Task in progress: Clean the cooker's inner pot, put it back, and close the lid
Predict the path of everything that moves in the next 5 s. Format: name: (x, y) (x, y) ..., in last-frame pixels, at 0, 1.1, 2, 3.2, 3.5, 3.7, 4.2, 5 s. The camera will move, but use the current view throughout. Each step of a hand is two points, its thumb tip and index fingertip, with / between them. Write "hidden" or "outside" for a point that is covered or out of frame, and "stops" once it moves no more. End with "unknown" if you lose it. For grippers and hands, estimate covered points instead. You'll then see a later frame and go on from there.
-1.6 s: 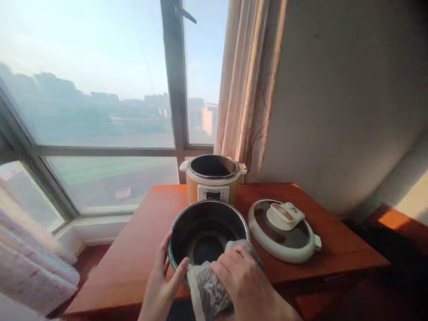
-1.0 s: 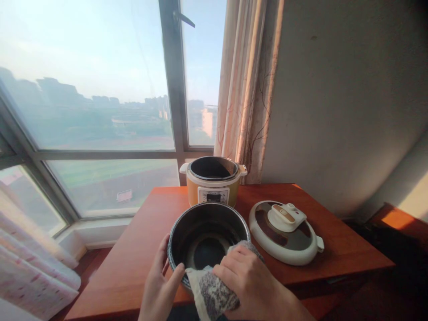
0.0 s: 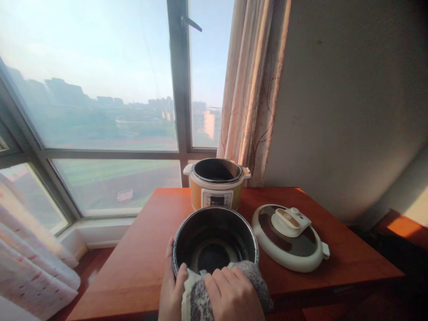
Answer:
dark metal inner pot: (215, 251) (213, 252) (211, 247) (216, 237) (214, 234) (214, 236) (216, 234) (218, 233)
grey and white patterned cloth: (217, 292) (237, 278) (234, 270) (221, 269) (213, 264) (210, 266) (222, 268) (230, 259)
left hand: (180, 258)/(171, 239) (184, 251)/(181, 225) (182, 235)/(187, 211) (195, 206)/(196, 199) (189, 227)/(184, 216) (190, 238)/(187, 220) (191, 231)/(198, 214) (202, 237)/(189, 218)
right hand: (210, 283)/(205, 284) (246, 306)/(235, 279) (243, 298)/(233, 268) (220, 287)/(225, 270) (208, 285)/(211, 259) (200, 284)/(200, 251) (227, 284)/(217, 257) (233, 278)/(227, 256)

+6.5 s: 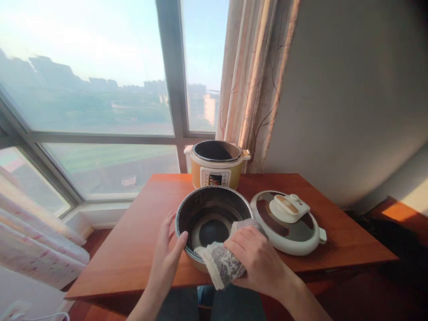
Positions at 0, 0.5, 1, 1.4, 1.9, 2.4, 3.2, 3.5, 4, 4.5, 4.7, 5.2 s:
grey and white patterned cloth: (226, 256) (213, 263) (224, 257) (229, 252) (224, 255) (224, 260) (225, 260) (219, 256) (217, 255) (224, 247) (224, 246) (216, 254)
left hand: (186, 229)/(179, 213) (185, 235)/(174, 209) (181, 226)/(183, 199) (174, 217)/(172, 208) (191, 239)/(180, 222) (193, 231)/(192, 212) (185, 208)/(197, 205) (185, 234)/(186, 219) (183, 241)/(191, 245) (175, 216)/(182, 222) (175, 221)/(185, 220) (186, 252)/(198, 256)
right hand: (228, 272)/(224, 251) (206, 281)/(204, 256) (232, 276)/(224, 257) (234, 271)/(225, 255) (231, 272)/(219, 254) (236, 279)/(219, 255) (235, 279)/(223, 256) (220, 277)/(214, 255) (224, 274)/(213, 251) (233, 261)/(221, 244) (228, 259)/(222, 243) (204, 279)/(219, 258)

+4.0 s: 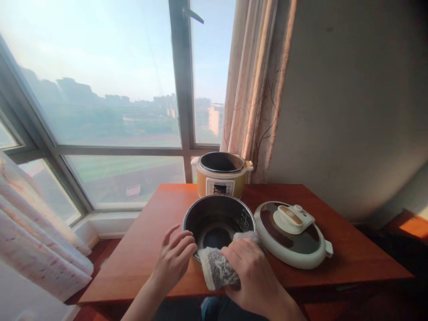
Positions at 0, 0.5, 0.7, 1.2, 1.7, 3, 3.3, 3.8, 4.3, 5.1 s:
grey and white patterned cloth: (223, 263) (230, 255) (230, 255) (223, 262) (226, 267) (223, 266) (227, 266) (225, 265) (225, 265) (229, 266)
left hand: (192, 247)/(199, 252) (184, 224)/(189, 230) (183, 229)/(192, 228) (195, 258)/(206, 262) (186, 240)/(189, 253) (195, 259)/(204, 264) (185, 248)/(193, 254) (181, 232)/(189, 235) (202, 272)/(212, 270) (186, 230)/(185, 242)
right hand: (230, 282)/(219, 259) (238, 270)/(227, 251) (234, 268)/(227, 251) (211, 286)/(225, 266) (218, 295)/(231, 268) (213, 285)/(227, 268) (220, 290)/(232, 267) (220, 285)/(229, 265) (217, 284)/(228, 266) (223, 288)/(234, 265)

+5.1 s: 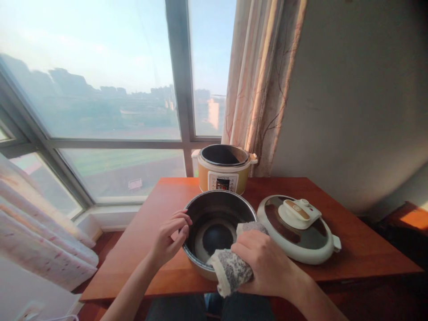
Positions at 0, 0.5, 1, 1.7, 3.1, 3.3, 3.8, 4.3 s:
grey and white patterned cloth: (234, 264) (231, 260) (231, 266) (230, 266) (235, 262) (236, 259) (241, 257) (255, 254)
left hand: (188, 226)/(187, 239) (207, 262)/(214, 255) (198, 250)/(207, 254) (182, 217)/(192, 219) (184, 229)/(188, 241) (186, 229)/(192, 237) (208, 222)/(216, 217) outside/(253, 231)
right hand: (229, 287)/(239, 263) (223, 280)/(235, 262) (225, 289)/(236, 266) (224, 301)/(235, 266) (236, 293)/(237, 260) (241, 288)/(231, 249) (266, 251)/(258, 242) (268, 237)/(258, 232)

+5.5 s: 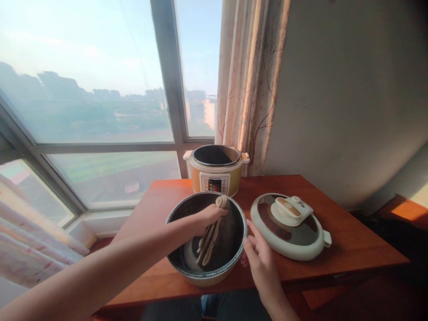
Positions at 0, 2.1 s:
dark metal inner pot: (207, 236) (217, 234)
grey and white patterned cloth: (212, 230) (217, 254)
left hand: (237, 219)/(236, 217) (202, 256)/(204, 263)
right hand: (243, 235)/(245, 222) (254, 216)/(252, 208)

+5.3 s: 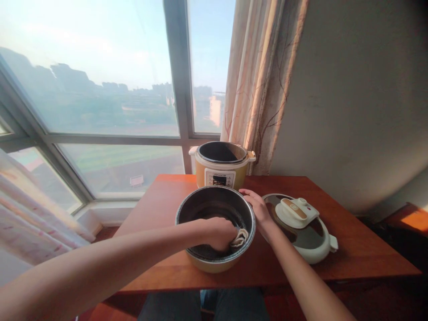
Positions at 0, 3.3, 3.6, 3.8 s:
grey and white patterned cloth: (235, 239) (221, 220) (225, 221) (234, 236)
left hand: (226, 247)/(227, 246) (230, 222)/(234, 225) (232, 221)/(235, 223) (221, 242)/(225, 244)
right hand: (244, 197)/(240, 192) (245, 236)/(250, 223) (243, 234)/(251, 222) (251, 230)/(258, 217)

